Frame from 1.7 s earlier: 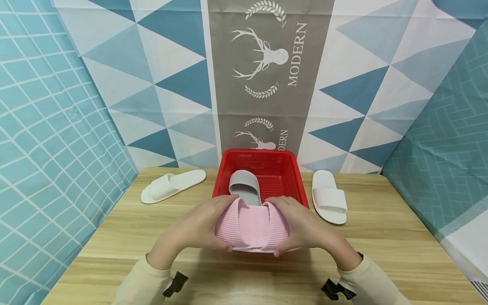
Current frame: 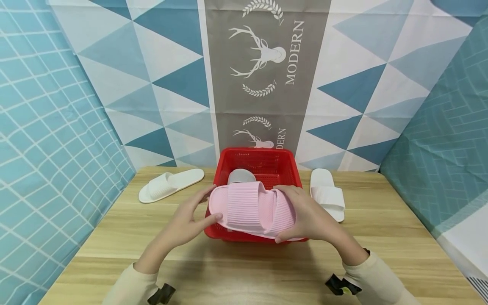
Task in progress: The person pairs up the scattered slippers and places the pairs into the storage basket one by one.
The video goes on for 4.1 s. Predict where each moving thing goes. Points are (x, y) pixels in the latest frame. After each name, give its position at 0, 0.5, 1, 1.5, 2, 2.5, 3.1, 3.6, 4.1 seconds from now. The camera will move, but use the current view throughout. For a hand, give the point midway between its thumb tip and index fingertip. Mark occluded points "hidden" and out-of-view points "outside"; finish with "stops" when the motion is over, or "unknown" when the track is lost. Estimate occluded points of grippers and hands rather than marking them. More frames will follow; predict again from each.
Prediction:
pair of pink slippers: (257, 211) (258, 209) (258, 218) (260, 227) (256, 240) (252, 219) (266, 185) (270, 174) (268, 171)
left hand: (215, 202) (218, 207) (216, 216) (211, 217) (208, 210) (212, 206) (214, 202) (207, 187) (210, 184)
right hand: (269, 215) (271, 213) (268, 216) (275, 221) (271, 235) (268, 221) (281, 187) (278, 175) (273, 168)

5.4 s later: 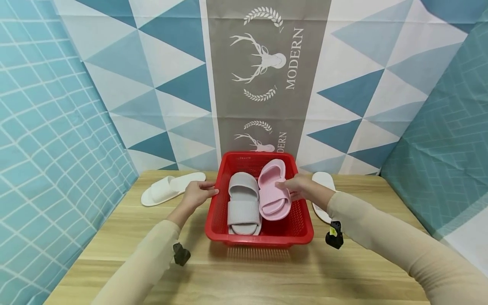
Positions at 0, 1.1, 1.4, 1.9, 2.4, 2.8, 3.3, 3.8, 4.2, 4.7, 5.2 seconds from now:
white slipper: (324, 186) (324, 186) (324, 186) (324, 186) (324, 186) (324, 186) (324, 186) (324, 186) (303, 190) stops
left hand: (211, 188) (211, 188) (211, 188) (211, 188) (211, 189) (199, 186) (167, 180) (160, 184) (164, 188) (163, 187) (164, 192)
right hand: (277, 186) (275, 194) (273, 193) (276, 195) (278, 193) (283, 189) (304, 181) (326, 192) (328, 198) (323, 195) (320, 201)

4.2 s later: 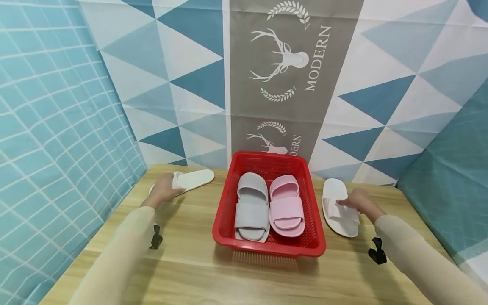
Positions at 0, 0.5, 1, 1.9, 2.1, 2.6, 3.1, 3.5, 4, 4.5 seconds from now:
white slipper: (183, 183) (184, 182) (184, 185) (184, 205) (184, 208) (183, 208) (187, 207) (189, 208) (187, 211) (184, 215)
white slipper: (339, 208) (339, 208) (338, 210) (336, 218) (337, 219) (336, 219) (335, 218) (336, 218) (343, 220) (350, 218)
left hand: (173, 184) (172, 183) (173, 188) (174, 208) (174, 210) (170, 209) (177, 212) (180, 211) (176, 213) (172, 216)
right hand: (343, 207) (337, 204) (334, 210) (333, 216) (334, 216) (332, 226) (333, 225) (333, 226) (344, 226) (352, 223)

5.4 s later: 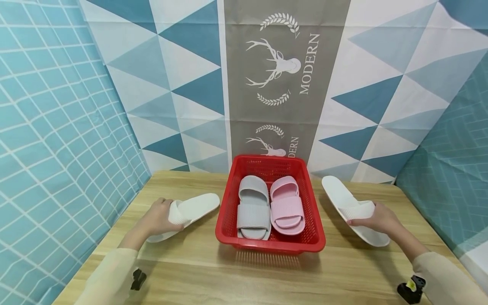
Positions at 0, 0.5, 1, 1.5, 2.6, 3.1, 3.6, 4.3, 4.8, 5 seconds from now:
white slipper: (185, 214) (184, 210) (185, 206) (185, 204) (190, 197) (192, 196) (195, 197) (200, 200) (204, 202) (205, 202)
white slipper: (355, 212) (355, 207) (353, 204) (347, 201) (332, 200) (328, 198) (324, 197) (319, 198) (314, 200) (313, 200)
left hand: (172, 217) (170, 213) (168, 210) (168, 211) (172, 208) (173, 206) (174, 205) (176, 207) (179, 208) (180, 208)
right hand: (359, 215) (359, 213) (359, 211) (357, 209) (347, 206) (345, 204) (341, 203) (338, 205) (334, 205) (332, 206)

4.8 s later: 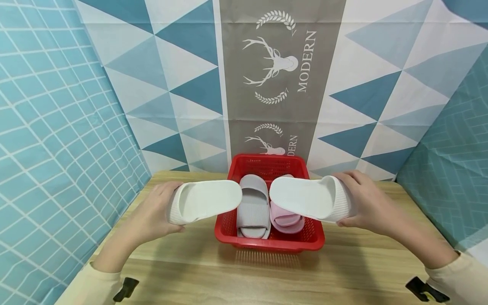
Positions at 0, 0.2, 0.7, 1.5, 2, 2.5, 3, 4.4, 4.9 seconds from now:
white slipper: (202, 202) (203, 201) (207, 202) (207, 205) (208, 204) (207, 203) (206, 202) (211, 204) (213, 205)
white slipper: (313, 198) (311, 199) (301, 201) (294, 202) (292, 205) (293, 201) stops
right hand: (332, 203) (330, 204) (321, 205) (314, 205) (310, 206) stops

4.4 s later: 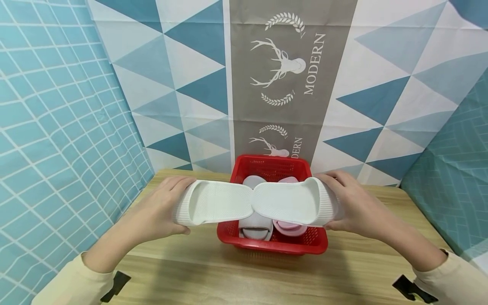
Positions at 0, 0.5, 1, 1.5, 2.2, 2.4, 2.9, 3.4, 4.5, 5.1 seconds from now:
white slipper: (216, 203) (218, 204) (221, 207) (223, 208) (226, 210) (227, 210) (228, 212) (230, 215) stops
white slipper: (296, 202) (294, 204) (294, 204) (293, 207) (292, 210) (291, 211) (291, 212) (292, 216) (295, 221) (293, 221)
left hand: (187, 208) (190, 208) (194, 212) (196, 213) (199, 215) (199, 215) (201, 216) (204, 218) stops
right hand: (317, 206) (315, 206) (314, 207) (313, 208) (313, 210) (313, 211) (311, 212) (312, 215) (314, 221) (312, 220)

